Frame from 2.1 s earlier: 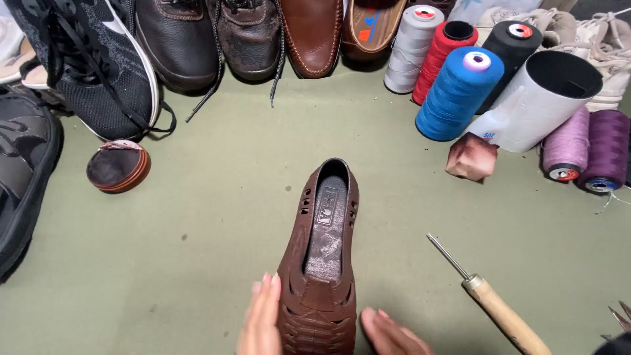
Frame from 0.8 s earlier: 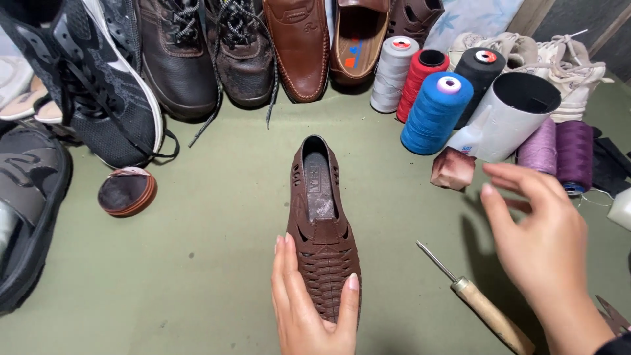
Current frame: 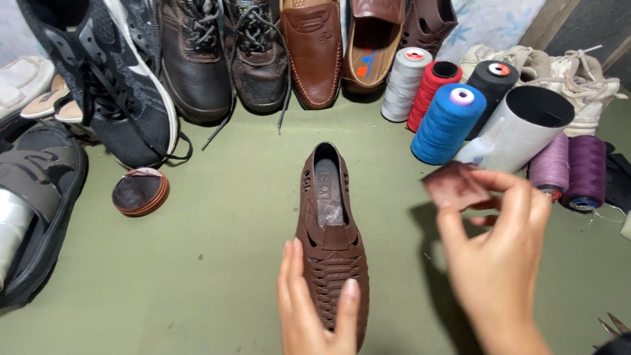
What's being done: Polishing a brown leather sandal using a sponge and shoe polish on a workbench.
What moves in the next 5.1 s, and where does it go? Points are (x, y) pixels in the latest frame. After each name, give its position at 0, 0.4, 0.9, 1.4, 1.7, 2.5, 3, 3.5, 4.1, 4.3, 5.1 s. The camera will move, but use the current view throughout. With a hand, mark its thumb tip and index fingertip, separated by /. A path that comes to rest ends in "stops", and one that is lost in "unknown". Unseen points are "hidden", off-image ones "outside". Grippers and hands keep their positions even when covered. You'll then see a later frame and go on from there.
brown woven leather sandal: (332, 245) (332, 246) (332, 246) (332, 246) (332, 246) (332, 246) (332, 246) (332, 246) (332, 246) (332, 238) (323, 195)
polish-stained sponge: (455, 187) (413, 213) (386, 230) (381, 231) (377, 267) (288, 309) (290, 307) (393, 235) (387, 241) (382, 229) (362, 229)
round tin of shoe polish: (140, 191) (140, 191) (146, 191) (147, 181) (221, 228) (272, 297) (271, 295) (105, 200) (121, 203) stops
left hand: (350, 286)/(296, 244) (161, 208)/(75, 209) (170, 199)/(86, 186) (174, 189)/(83, 166) (252, 243)/(143, 192) (268, 334)/(227, 275) (276, 326)/(224, 276) (136, 202)/(32, 189) (356, 351)/(287, 229) (373, 347)/(301, 225) (362, 301)/(296, 200)
right hand: (450, 209)/(476, 177) (418, 237)/(435, 200) (394, 249)/(398, 218) (372, 258)/(392, 205) (385, 306)/(399, 250) (270, 339)/(296, 295) (294, 325)/(300, 283) (398, 255)/(427, 227) (397, 250)/(406, 231) (391, 234)/(394, 220) (353, 239)/(363, 215)

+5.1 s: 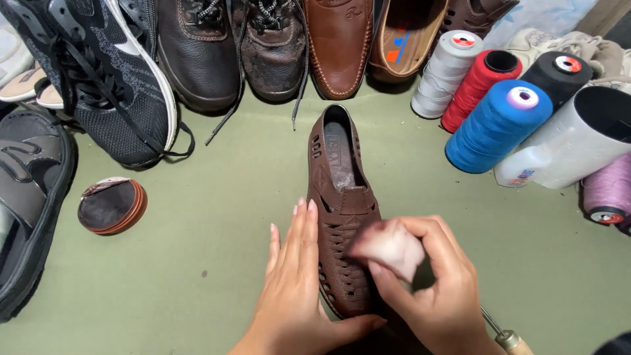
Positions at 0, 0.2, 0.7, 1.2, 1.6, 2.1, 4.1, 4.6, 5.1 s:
polish-stained sponge: (386, 248) (382, 265) (384, 248) (399, 238) (397, 255) (405, 254) (407, 264) (403, 262) (406, 254)
left hand: (380, 324)/(310, 208) (377, 338)/(311, 209) (380, 335)/(313, 208) stops
right hand: (377, 261)/(389, 234) (372, 278)/(376, 258) (376, 266)/(379, 240) (390, 256)/(402, 202) (386, 264)/(392, 230) (395, 253)/(399, 232) (395, 263)/(394, 248) (389, 260)/(389, 243) (393, 257)/(392, 240)

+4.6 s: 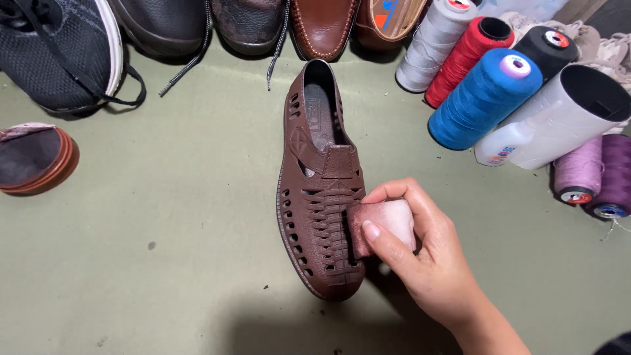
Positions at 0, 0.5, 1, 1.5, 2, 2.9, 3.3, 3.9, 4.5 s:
brown woven leather sandal: (322, 181) (322, 181) (330, 182) (330, 181) (330, 182) (329, 182) (333, 170) (327, 169) (334, 169)
polish-stained sponge: (382, 228) (384, 221) (396, 223) (387, 235) (390, 224) (397, 213) (409, 201) (425, 188) (498, 325)
wooden-handled awl: hidden hidden hidden hidden hidden (498, 313) (498, 313) (498, 313) (466, 307)
right hand: (367, 225)/(367, 209) (370, 224)/(370, 207) (378, 228)/(384, 204) (370, 241)/(378, 206) (365, 239)/(372, 210) (373, 219)/(379, 176) (398, 209)/(389, 167) (419, 193)/(414, 174) (476, 327)/(492, 294)

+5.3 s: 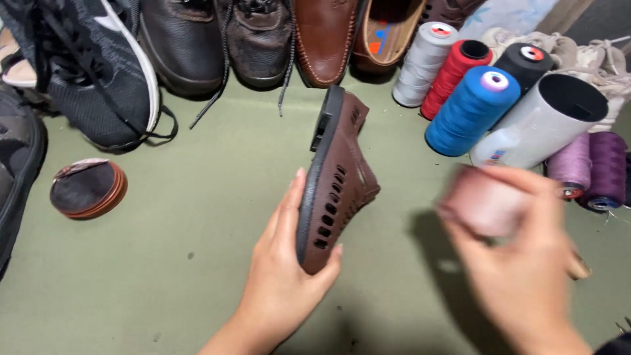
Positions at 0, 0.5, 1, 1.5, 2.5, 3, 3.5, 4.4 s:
brown woven leather sandal: (337, 179) (328, 168) stops
polish-stained sponge: (481, 202) (353, 228) (343, 227) (369, 196) (365, 197) (345, 210) (324, 232) (341, 210)
left hand: (335, 247)/(300, 174) (306, 249)/(294, 165) (316, 250)/(301, 168) (301, 234)/(309, 168) (302, 234)/(299, 167) (311, 230)/(297, 167) (300, 248)/(297, 169) (306, 234)/(294, 166)
right hand: (445, 212)/(493, 170) (324, 239)/(352, 197) (321, 246)/(344, 198) (340, 215)/(368, 186) (342, 216)/(362, 179) (327, 229)/(351, 186) (311, 246)/(329, 202) (318, 232)/(344, 186)

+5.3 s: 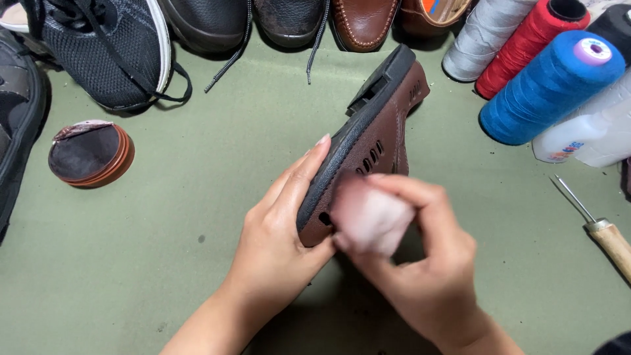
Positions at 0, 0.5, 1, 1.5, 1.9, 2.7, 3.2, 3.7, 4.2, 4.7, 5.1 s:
polish-stained sponge: (371, 215) (383, 199) (358, 223) (395, 193) (408, 185) (379, 198) (400, 182) (358, 214) (358, 218) (363, 208) (360, 217)
left hand: (329, 239)/(325, 144) (333, 228)/(327, 142) (332, 232)/(327, 142) (333, 227)/(328, 143) (335, 224)/(328, 143) (335, 230)/(328, 144) (335, 226)/(329, 143) (325, 240)/(328, 143) (330, 237)/(327, 143) (337, 227)/(327, 143) (332, 234)/(327, 144)
right hand: (343, 238)/(382, 182) (354, 222)/(391, 176) (340, 242)/(372, 188) (364, 216)/(399, 173) (371, 209)/(410, 168) (346, 235)/(390, 164) (375, 206)/(409, 170) (337, 242)/(370, 187) (336, 242)/(369, 189) (342, 226)/(378, 189) (337, 236)/(373, 188)

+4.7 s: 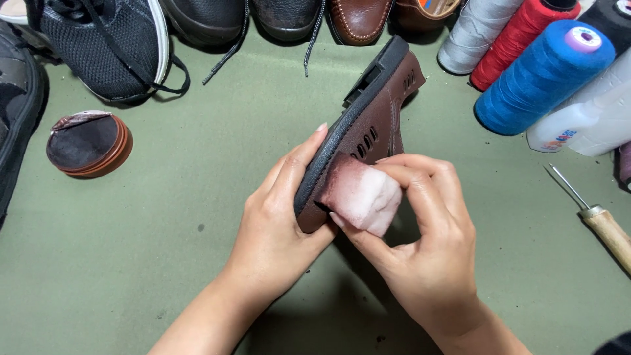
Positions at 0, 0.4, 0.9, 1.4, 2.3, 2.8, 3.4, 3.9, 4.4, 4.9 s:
brown woven leather sandal: (361, 134) (363, 134) (362, 135) (362, 134) (363, 133) (363, 134) (363, 134) (366, 138) (364, 141) (362, 173)
polish-stained sponge: (360, 194) (357, 202) (369, 193) (348, 212) (359, 197) (363, 199) (374, 188) (342, 212) (371, 194) (359, 239)
left hand: (334, 215)/(324, 130) (330, 222)/(324, 131) (326, 218)/(326, 130) (321, 222)/(324, 131) (335, 219)/(326, 131) (326, 225)/(325, 132) (334, 217)/(326, 131) (315, 218)/(326, 131) (328, 216)/(327, 137) (329, 245)/(318, 168)
right hand: (340, 212)/(374, 175) (335, 220)/(369, 173) (344, 208)/(384, 175) (332, 230)/(363, 181) (344, 216)/(380, 158) (343, 219)/(374, 169) (348, 210)/(384, 164) (339, 226)/(357, 181) (346, 217)/(377, 173) (347, 251)/(363, 212)

